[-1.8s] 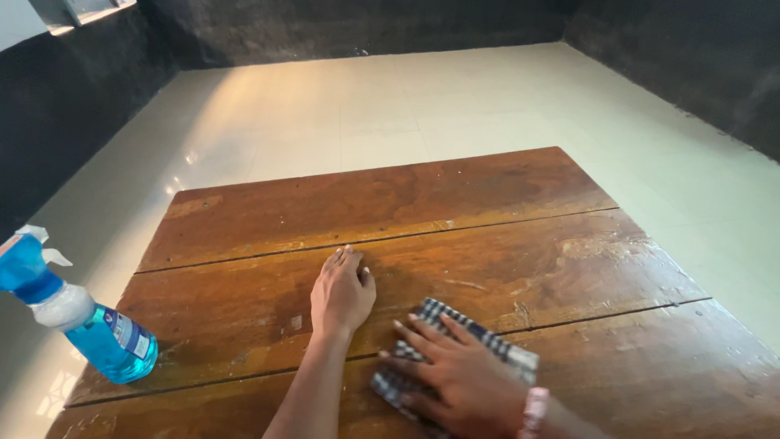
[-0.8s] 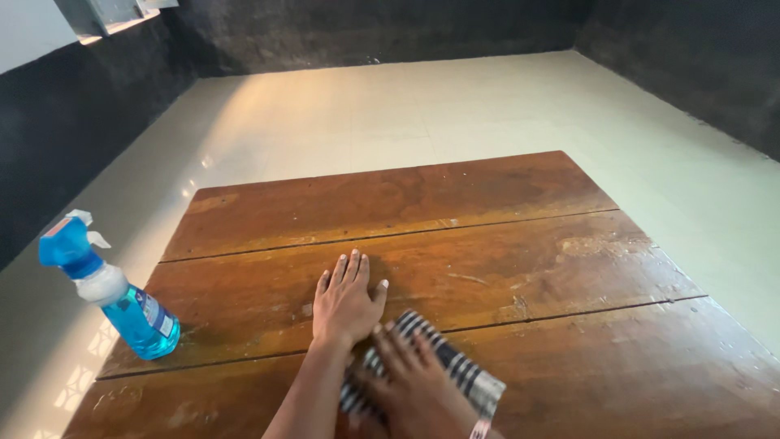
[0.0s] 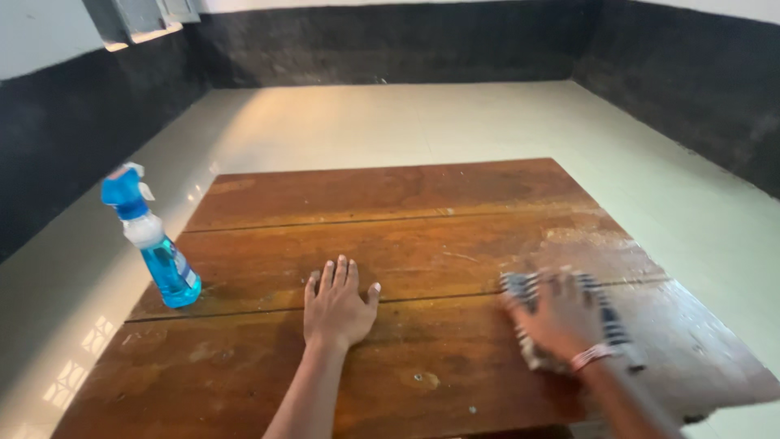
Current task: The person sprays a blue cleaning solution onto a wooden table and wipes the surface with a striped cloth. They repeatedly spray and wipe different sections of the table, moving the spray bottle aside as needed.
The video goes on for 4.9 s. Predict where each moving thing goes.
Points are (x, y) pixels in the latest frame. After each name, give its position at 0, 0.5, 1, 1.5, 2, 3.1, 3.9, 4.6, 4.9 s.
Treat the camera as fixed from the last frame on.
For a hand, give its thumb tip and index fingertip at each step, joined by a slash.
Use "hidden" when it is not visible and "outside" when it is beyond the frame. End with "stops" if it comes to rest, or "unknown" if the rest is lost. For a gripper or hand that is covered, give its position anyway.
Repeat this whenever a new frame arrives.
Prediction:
black and white striped cloth: (564, 320) (554, 365) (571, 323) (435, 347) (416, 335) (439, 304) (411, 329) (264, 322) (295, 343)
left hand: (374, 284)/(349, 259) (376, 292)/(353, 265) (364, 287)/(346, 264) (375, 285)/(357, 279) (490, 320)/(437, 285) (388, 257)/(400, 272) (443, 311)/(417, 272) (300, 294)/(283, 280) (347, 310)/(313, 291)
right hand: (508, 297)/(543, 269) (507, 352)/(507, 312) (527, 297)/(557, 277) (489, 259)/(489, 248) (511, 274)/(519, 260) (512, 270)/(517, 261) stops

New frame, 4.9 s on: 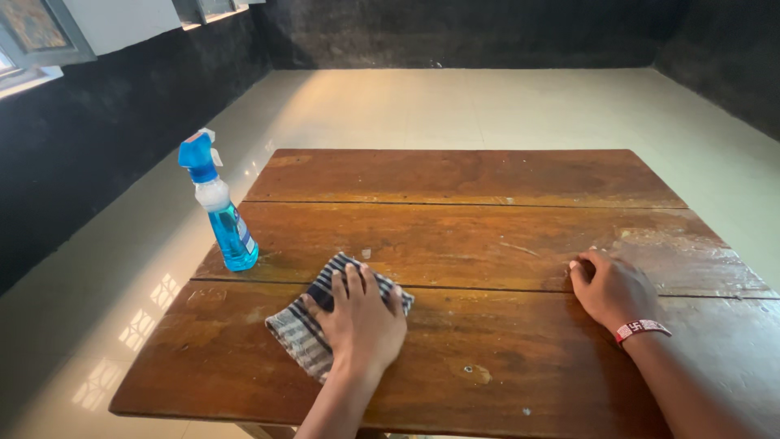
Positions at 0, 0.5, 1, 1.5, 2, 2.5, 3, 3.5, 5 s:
black and white striped cloth: (338, 315) (296, 284) (199, 331) (190, 318) (190, 318) (190, 318) (190, 307) (346, 264) (334, 228)
blue spray bottle: (222, 210) (222, 210) (222, 210) (227, 204) (458, 197) (541, 213) (564, 208) (556, 214) (553, 213)
left hand: (391, 288)/(358, 266) (350, 274)/(325, 240) (264, 291)/(208, 273) (270, 242)/(248, 250) (468, 241)/(445, 245) (485, 279)/(477, 260) (249, 273)/(206, 251) (397, 251)/(367, 221) (324, 193)/(310, 198)
right hand: (574, 264)/(580, 262) (575, 264)/(583, 259) (578, 265)/(585, 261) (572, 264)/(580, 257) (574, 266)/(581, 256) (509, 239)/(530, 228) (528, 236)/(554, 222) (522, 245)/(546, 232) (523, 241)/(544, 229)

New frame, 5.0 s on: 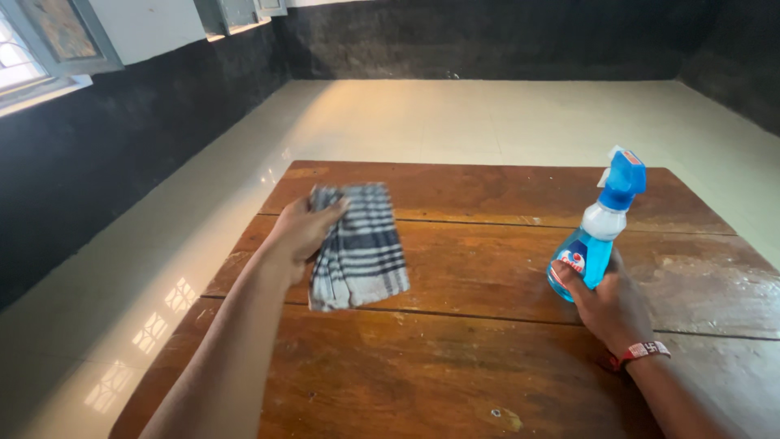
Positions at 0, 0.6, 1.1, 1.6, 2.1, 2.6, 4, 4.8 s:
black and white striped cloth: (356, 246) (394, 275) (393, 258) (259, 262) (293, 226) (411, 271) (435, 193) (405, 253)
left hand: (346, 208)/(330, 213) (427, 265)/(393, 234) (425, 246)/(404, 220) (286, 245)/(256, 229) (324, 212)/(299, 195) (449, 266)/(431, 232) (463, 188)/(445, 165) (434, 249)/(419, 218)

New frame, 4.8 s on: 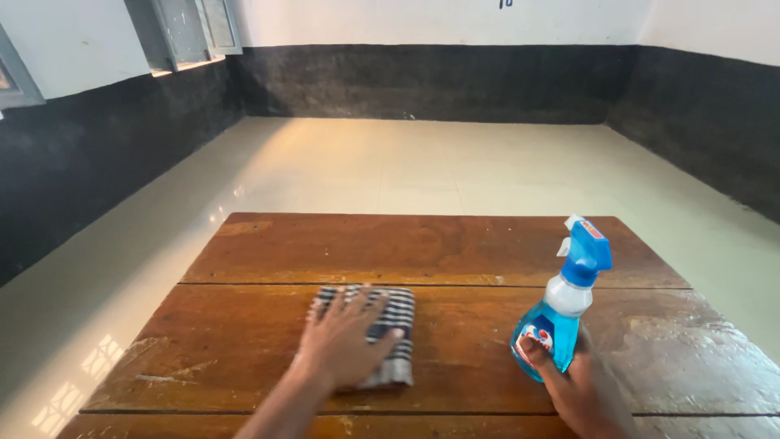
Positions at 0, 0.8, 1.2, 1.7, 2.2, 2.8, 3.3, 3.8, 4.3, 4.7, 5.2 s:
black and white striped cloth: (360, 337) (290, 408) (401, 319) (360, 248) (250, 284) (238, 286) (243, 236) (302, 235) (406, 281) (245, 336) (170, 406)
blue spray bottle: (561, 311) (562, 306) (577, 305) (596, 317) (586, 304) (587, 319) (583, 328) (579, 337) (583, 307) (584, 306) (564, 294)
left hand: (392, 328)/(375, 289) (344, 388)/(317, 340) (439, 314)/(422, 276) (388, 235)/(369, 217) (281, 271)/(259, 251) (259, 266)/(237, 248) (263, 219)/(248, 204) (327, 221)/(315, 205) (437, 278)/(425, 247) (281, 320)/(258, 289) (220, 370)/(183, 340)
right hand: (529, 338)/(537, 335) (530, 337)/(542, 330) (541, 338)/(551, 328) (549, 351)/(571, 336) (547, 341)/(561, 325) (547, 332)/(561, 316) unknown

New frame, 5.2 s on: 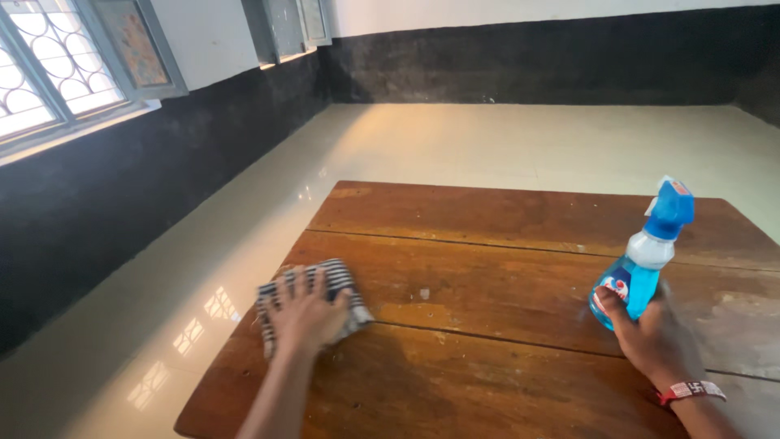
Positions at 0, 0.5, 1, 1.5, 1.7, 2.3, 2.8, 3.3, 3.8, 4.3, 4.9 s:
black and white striped cloth: (312, 307) (325, 310) (301, 326) (363, 350) (398, 362) (497, 401) (549, 371) (530, 339) (423, 316) (317, 306) (283, 317)
blue spray bottle: (641, 266) (645, 272) (651, 263) (650, 263) (649, 262) (641, 273) (642, 276) (640, 279) (641, 290) (665, 331) (590, 318)
left hand: (346, 287)/(319, 265) (358, 297)/(336, 268) (337, 321)/(318, 287) (404, 347)/(384, 304) (440, 361)/(420, 311) (548, 412)/(520, 342) (600, 385)/(569, 322) (575, 346)/(546, 296) (458, 309)/(436, 276) (350, 294)/(329, 266) (311, 306)/(289, 278)
right hand: (605, 292)/(629, 283) (608, 297)/(628, 288) (614, 286)/(640, 273) (612, 289)/(639, 283) (609, 288)/(637, 281) (602, 303)/(633, 293) (604, 304)/(625, 294) (625, 301)/(660, 268) (617, 246)/(615, 239) (585, 286)/(604, 302) (517, 283)/(534, 301)

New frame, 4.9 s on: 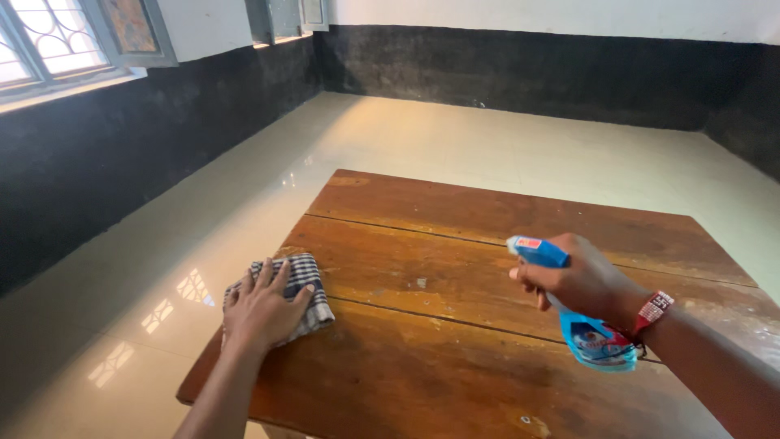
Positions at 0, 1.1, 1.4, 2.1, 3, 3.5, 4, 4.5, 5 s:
black and white striped cloth: (279, 299) (285, 318) (284, 320) (307, 319) (342, 318) stops
blue spray bottle: (579, 307) (468, 234) (517, 243) (645, 296) (681, 294) outside outside outside outside
left hand: (308, 289)/(286, 261) (317, 305)/(289, 273) (318, 304)/(288, 272) (345, 305)/(314, 276) (371, 304)/(339, 278) (380, 308)/(350, 280) (386, 310)/(354, 285) (389, 310)/(357, 283) (377, 308)/(355, 282)
right hand: (513, 273)/(527, 291) (431, 179)/(436, 196) (475, 193)/(480, 209) (580, 252)/(591, 266) (636, 241)/(633, 256) (751, 297)/(757, 316) outside outside (715, 346)/(725, 343)

